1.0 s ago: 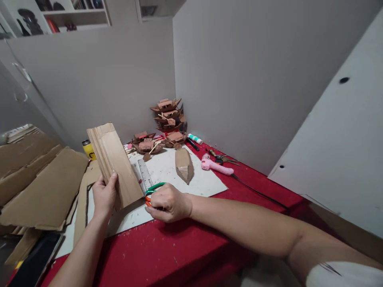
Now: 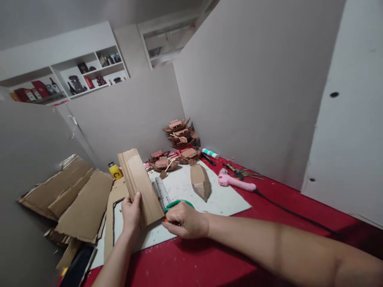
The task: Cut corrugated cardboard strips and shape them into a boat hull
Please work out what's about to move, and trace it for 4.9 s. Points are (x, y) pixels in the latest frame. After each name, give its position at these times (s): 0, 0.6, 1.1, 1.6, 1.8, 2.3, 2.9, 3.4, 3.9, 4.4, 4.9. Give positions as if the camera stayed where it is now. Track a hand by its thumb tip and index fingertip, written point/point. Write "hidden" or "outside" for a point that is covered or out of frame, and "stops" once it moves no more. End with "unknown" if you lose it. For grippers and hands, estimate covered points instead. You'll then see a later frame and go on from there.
creased rectangular cardboard piece: (140, 187) (142, 185) (152, 191) (152, 187) (156, 190) (161, 198) (164, 196) (164, 199) (167, 217) stops
left hand: (140, 192)/(140, 192) (142, 193)/(140, 192) (151, 194)/(151, 194) (155, 198)/(156, 199) (158, 200)/(160, 202) (158, 199)/(160, 201) (165, 207)/(167, 209) (160, 203)/(161, 201) (154, 197)/(155, 197) (154, 198)/(155, 197) (165, 208)/(169, 203)
right hand: (165, 225)/(177, 229) (166, 223)/(179, 226) (164, 198)/(170, 204) (165, 200)/(170, 205) (166, 199)/(168, 205) (165, 196)/(169, 205) (168, 192)/(164, 196) (167, 194)/(165, 200) (166, 197)/(167, 206) (169, 192)/(176, 204) (170, 189)/(175, 198)

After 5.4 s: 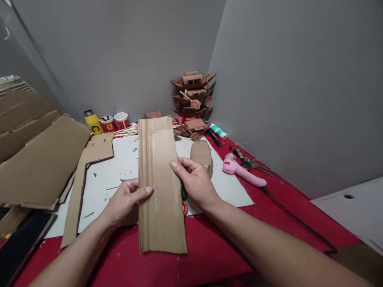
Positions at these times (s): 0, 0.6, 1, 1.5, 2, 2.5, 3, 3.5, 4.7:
creased rectangular cardboard piece: (160, 183) (163, 174) (164, 173) (151, 168) (152, 165) (151, 165) (150, 166) (151, 166) (151, 161)
left hand: (153, 190)/(159, 187) (158, 201)/(163, 193) (160, 200)/(165, 192) (145, 178)/(151, 186) (150, 184)/(155, 188) (151, 185)/(154, 193) (150, 186)/(155, 188) (149, 188)/(152, 195) (152, 191)/(159, 183)
right hand: (170, 163)/(168, 170) (177, 158)/(173, 162) (178, 156)/(174, 160) (175, 165)/(176, 156) (152, 193)/(157, 191) (153, 190)/(156, 191) (153, 191)/(155, 193) (154, 190)/(155, 194) (156, 192)/(156, 191)

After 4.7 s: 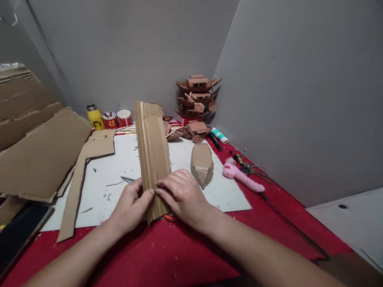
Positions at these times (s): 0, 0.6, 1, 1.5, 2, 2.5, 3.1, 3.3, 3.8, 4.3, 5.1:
creased rectangular cardboard piece: (154, 159) (154, 156) (157, 161) (159, 163) (168, 176) (161, 187) (166, 171) (166, 173) (152, 161) (151, 162) (149, 157)
left hand: (154, 189)/(161, 182) (156, 191)/(158, 193) (159, 191)/(162, 182) (160, 190)/(163, 181) (165, 196)/(168, 190) (150, 181)/(156, 182) (152, 185)/(154, 183) (155, 186)/(155, 185) (149, 179)/(150, 175) (150, 181)/(150, 178) (156, 187)/(157, 177)
right hand: (158, 190)/(158, 189) (159, 191)/(159, 195) (170, 174)/(169, 178) (164, 180)/(165, 174) (176, 161)/(170, 159) (171, 175)/(160, 172) (181, 158)/(174, 161) (184, 158)/(174, 161) (171, 170)/(167, 175) (168, 176)/(163, 179) (169, 172)/(163, 177)

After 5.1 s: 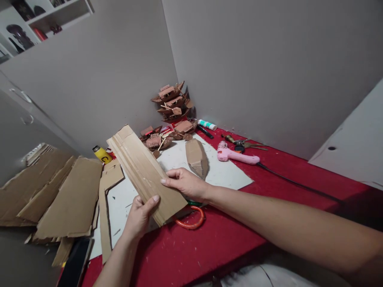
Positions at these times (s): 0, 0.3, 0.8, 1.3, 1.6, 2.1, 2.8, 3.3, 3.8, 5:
creased rectangular cardboard piece: (145, 175) (138, 173) (98, 169) (103, 172) (103, 171) (103, 170) (105, 173) (115, 169) (102, 172) (101, 180)
clear plastic ruler: hidden (156, 175) (156, 175) (156, 175) (156, 175) (153, 177) (139, 161) (150, 167) (152, 182) (152, 195)
left hand: (158, 196)/(160, 188) (153, 192)/(155, 187) (136, 185)/(134, 184) (136, 186)/(133, 186) (136, 186)/(133, 186) (134, 188)/(132, 185) (132, 190)/(129, 185) (139, 192)/(136, 184) (131, 188)/(129, 183) (127, 199)/(127, 189)
right hand: (160, 182)/(161, 187) (159, 188)/(164, 190) (165, 193)/(169, 197) (174, 208)/(172, 199) (170, 194)/(174, 191) (159, 191)/(161, 181) (156, 173)/(160, 175) (158, 171)/(162, 174) (163, 181)/(162, 172) (202, 230)/(202, 219)

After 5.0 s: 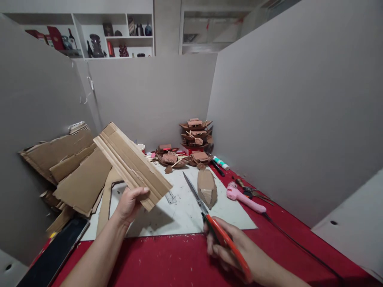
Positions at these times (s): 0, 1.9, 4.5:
creased rectangular cardboard piece: (132, 165) (144, 171) (170, 206)
scissors with green and orange handles: (211, 221) (210, 239) (217, 237)
left hand: (149, 190)/(149, 182) (160, 190)/(158, 178) (172, 204)/(172, 193)
right hand: (210, 244)/(208, 237) (203, 243)/(209, 253) (214, 244)/(214, 254)

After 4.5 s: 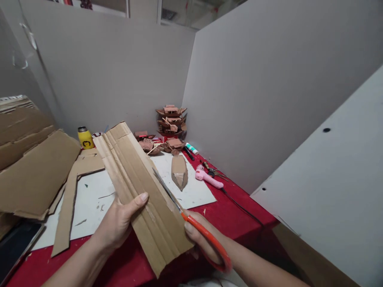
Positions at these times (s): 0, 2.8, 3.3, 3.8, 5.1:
creased rectangular cardboard piece: (142, 195) (149, 214) (148, 216) (148, 210) (156, 217)
scissors with green and orange handles: (187, 217) (181, 217) (179, 214) (178, 211) (175, 206)
left hand: (145, 193)/(146, 181) (139, 188)/(139, 180) (140, 189)/(138, 182) (142, 187)/(138, 180) (152, 194)/(148, 186)
right hand: (185, 226)/(184, 233) (171, 230)/(168, 226) unknown

